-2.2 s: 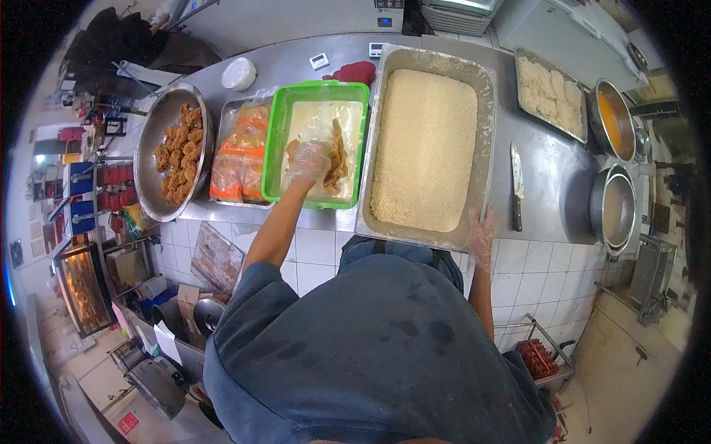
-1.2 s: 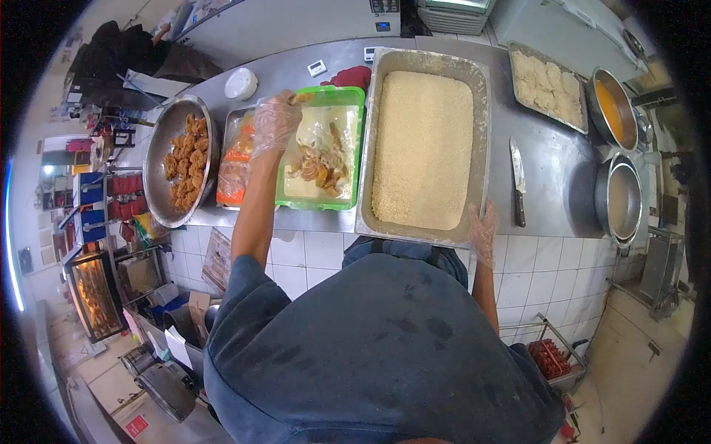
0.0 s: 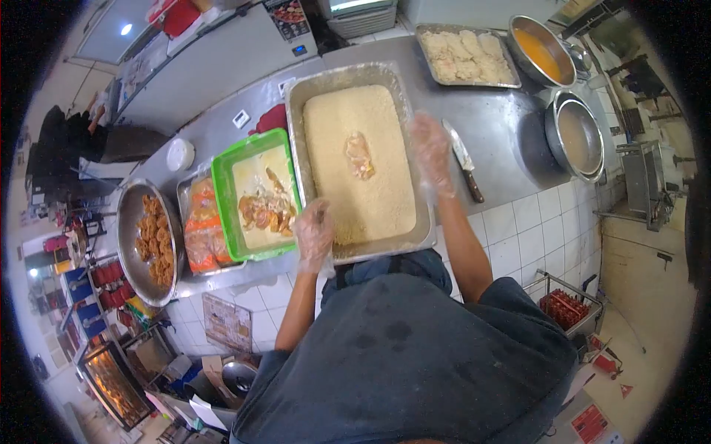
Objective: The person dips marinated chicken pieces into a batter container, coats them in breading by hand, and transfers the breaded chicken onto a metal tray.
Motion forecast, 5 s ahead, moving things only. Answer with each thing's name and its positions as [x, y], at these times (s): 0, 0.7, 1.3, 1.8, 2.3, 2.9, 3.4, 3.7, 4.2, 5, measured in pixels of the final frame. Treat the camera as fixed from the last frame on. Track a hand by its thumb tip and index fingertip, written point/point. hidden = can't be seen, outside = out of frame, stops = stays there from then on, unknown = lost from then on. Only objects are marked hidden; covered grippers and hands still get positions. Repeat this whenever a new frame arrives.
metal tray of breaded chicken: [468, 57] [464, 62] [448, 93] stops
long chicken fillet piece: hidden hidden hidden hidden hidden [253, 186] [248, 193] [243, 190] [251, 218] [241, 209]
left hand: [329, 210]/[327, 204] [353, 230]/[349, 220] [319, 216]/[310, 211] [250, 205]/[242, 202] [274, 173]/[269, 178] [248, 175]/[244, 178] [237, 176]/[231, 172] [241, 191]/[237, 189] [253, 222]/[247, 215] [243, 213]/[238, 206]
right hand: [415, 127]/[420, 117] [458, 99]/[462, 95] [449, 123]/[459, 124] [354, 206]/[377, 173] [348, 171]/[355, 163] [338, 211]/[336, 207] [351, 168]/[334, 177] [325, 171]/[319, 170] [324, 191]/[321, 182] [336, 129]/[345, 110]

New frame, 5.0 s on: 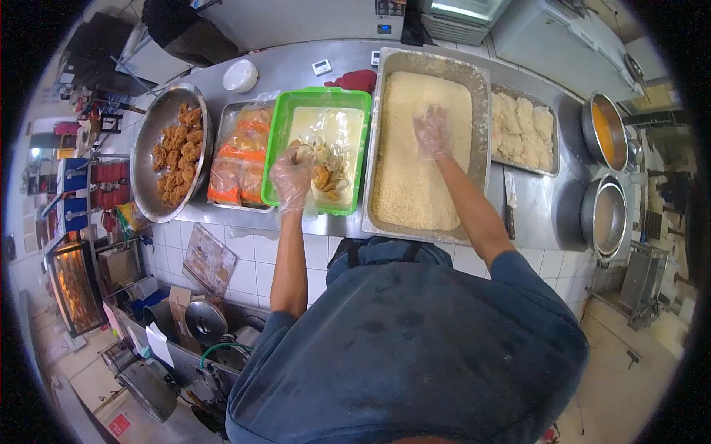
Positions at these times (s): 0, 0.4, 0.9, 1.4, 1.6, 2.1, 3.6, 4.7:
long chicken fillet piece: [306, 153] [307, 156] [318, 157] [322, 157] [317, 155] [318, 153] [301, 137] [416, 113]
left hand: [307, 158]/[303, 149] [304, 157]/[300, 148] [311, 151]/[308, 141] [314, 143]/[312, 135] [311, 144]/[309, 136] [310, 147]/[307, 141] [314, 125]/[304, 117] [454, 111]/[453, 101]
right hand: [420, 118]/[434, 105] [419, 137]/[430, 123] [415, 134]/[425, 119] [412, 169]/[419, 149] [416, 160]/[424, 142] [419, 149]/[430, 136] [468, 137]/[472, 124] [527, 122]/[530, 110]

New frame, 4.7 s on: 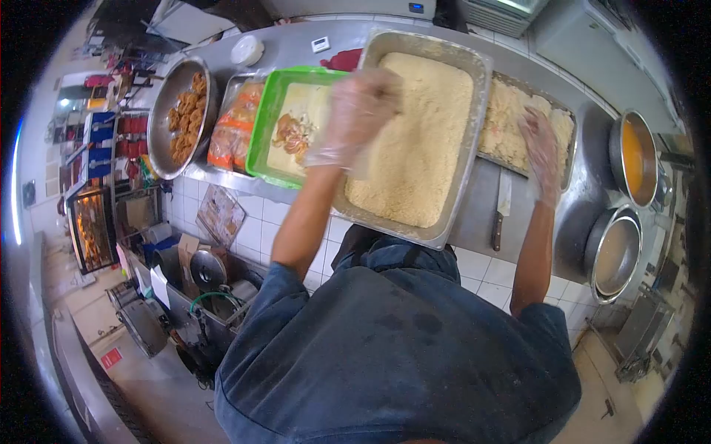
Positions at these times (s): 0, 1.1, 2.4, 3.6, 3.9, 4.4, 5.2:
long chicken fillet piece: [390, 98] [412, 131] [412, 131] hidden hidden hidden hidden
chicken fillet piece: hidden hidden hidden [325, 119] [318, 111] [296, 109] [291, 128]
left hand: [393, 99]/[395, 88] [300, 144]/[297, 139] [319, 110]/[316, 107] [316, 120]/[321, 112] [314, 117]/[320, 100] [298, 115]/[293, 100] [287, 135]/[283, 120]
right hand: [519, 120]/[527, 107] [363, 161]/[362, 160] [361, 165]/[367, 171] [359, 151]/[366, 149] [362, 163]/[359, 163] [421, 111]/[416, 114] [353, 178]/[359, 174]

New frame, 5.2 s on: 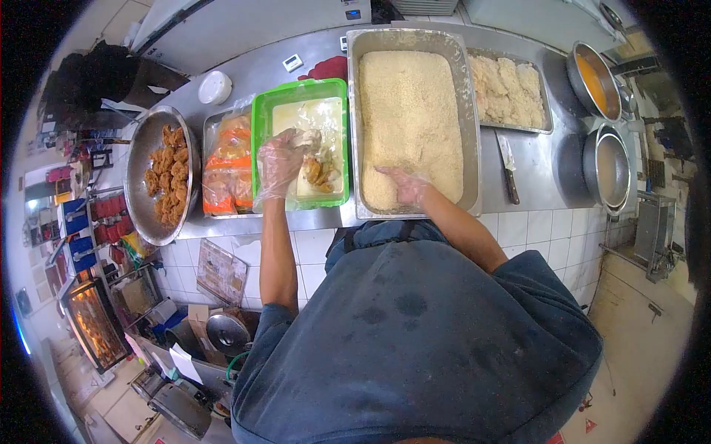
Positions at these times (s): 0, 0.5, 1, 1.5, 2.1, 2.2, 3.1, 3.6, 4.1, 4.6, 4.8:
long chicken fillet piece: hidden hidden hidden hidden hidden hidden hidden [415, 140] [419, 112] [500, 82] [530, 81]
chicken fillet piece: [308, 139] [304, 139] [304, 137] [292, 128] [289, 131] [289, 130] [282, 136] [273, 138] [276, 130] [288, 133] [297, 136]
left hand: [306, 147]/[295, 133] [301, 147]/[293, 133] [302, 146]/[296, 135] [288, 137]/[283, 125] [291, 135]/[284, 127] [291, 135]/[284, 128] [284, 140]/[276, 132] [274, 141]/[268, 133] [275, 132]/[265, 124] [281, 132]/[278, 119] [290, 133]/[286, 119]
right hand: [376, 177]/[375, 174] [403, 111]/[418, 99] [394, 109]/[406, 92] [391, 126]/[401, 108] [390, 146]/[401, 123] [392, 143]/[403, 120] [396, 137]/[407, 130] [424, 141]/[423, 128] [436, 117]/[433, 96] [498, 89]/[498, 73] [524, 83]/[527, 70]

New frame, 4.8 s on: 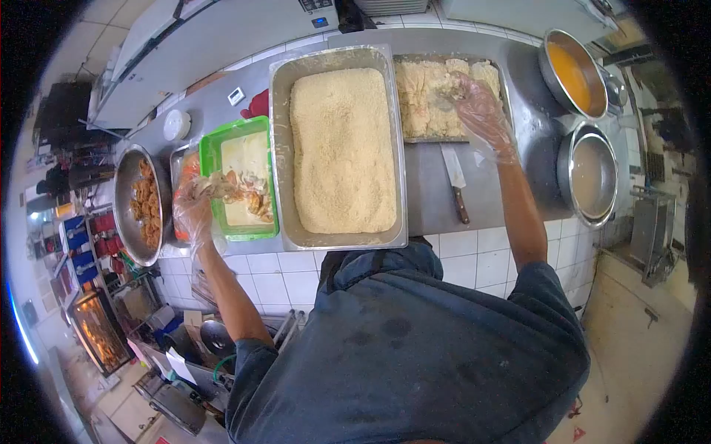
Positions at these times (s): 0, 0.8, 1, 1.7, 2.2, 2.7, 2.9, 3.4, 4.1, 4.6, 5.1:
long chicken fillet piece: [448, 92] [447, 68] [446, 72] hidden hidden hidden hidden hidden hidden hidden hidden
chicken fillet piece: [218, 188] [241, 164] [287, 153] [261, 148] [261, 148] [261, 148] [261, 148] hidden hidden hidden hidden
orange-tinted chicken piece: hidden hidden hidden hidden hidden [228, 165] [254, 167] [240, 183] [239, 194] [235, 196] [232, 197]
left hand: [207, 190]/[202, 178] [240, 165]/[235, 155] [284, 155]/[285, 145] [230, 171]/[224, 160] [262, 200]/[257, 199] [228, 168]/[227, 163] [251, 177]/[253, 177] [239, 188]/[239, 186] [239, 200]/[234, 193] [237, 202]/[231, 194] [232, 201]/[229, 192]
right hand: [442, 96]/[449, 77] [439, 73]/[441, 58] [436, 97]/[438, 81] [349, 170]/[361, 158] [334, 181]/[328, 183] [294, 153]/[305, 137] [305, 176]/[300, 158] [310, 185]/[307, 191] [325, 201]/[340, 190] [314, 172]/[315, 166] [322, 134]/[332, 118]

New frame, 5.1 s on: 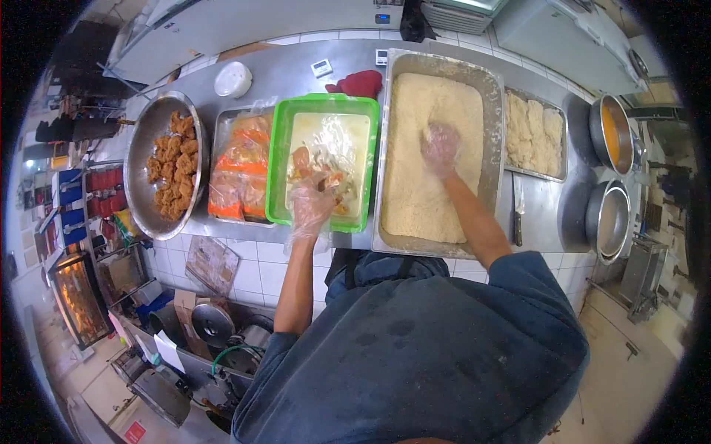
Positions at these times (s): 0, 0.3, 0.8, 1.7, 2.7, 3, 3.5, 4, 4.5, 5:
chicken fillet piece: hidden hidden hidden hidden hidden hidden [428, 179] [435, 186] [541, 186] [578, 136]
orange-tinted chicken piece: [332, 180] [329, 175] [323, 163] [333, 168] [327, 166] [323, 172] [317, 179] [307, 171] [339, 169] [423, 168]
left hand: [332, 184]/[327, 173] [328, 182]/[324, 171] [324, 169]/[321, 161] [328, 176]/[324, 164] [326, 172]/[319, 163] [322, 179]/[316, 170] [314, 183]/[309, 172] [307, 176]/[302, 165] [332, 170]/[323, 161] [413, 172]/[407, 160]
right hand: [422, 136]/[433, 123] [433, 138]/[445, 123] [436, 144]/[444, 123] [423, 173]/[433, 152] [436, 157]/[444, 148] [423, 173]/[441, 151] [435, 175]/[433, 157] [461, 170]/[462, 155] [495, 155]/[496, 141] [543, 127]/[544, 111]

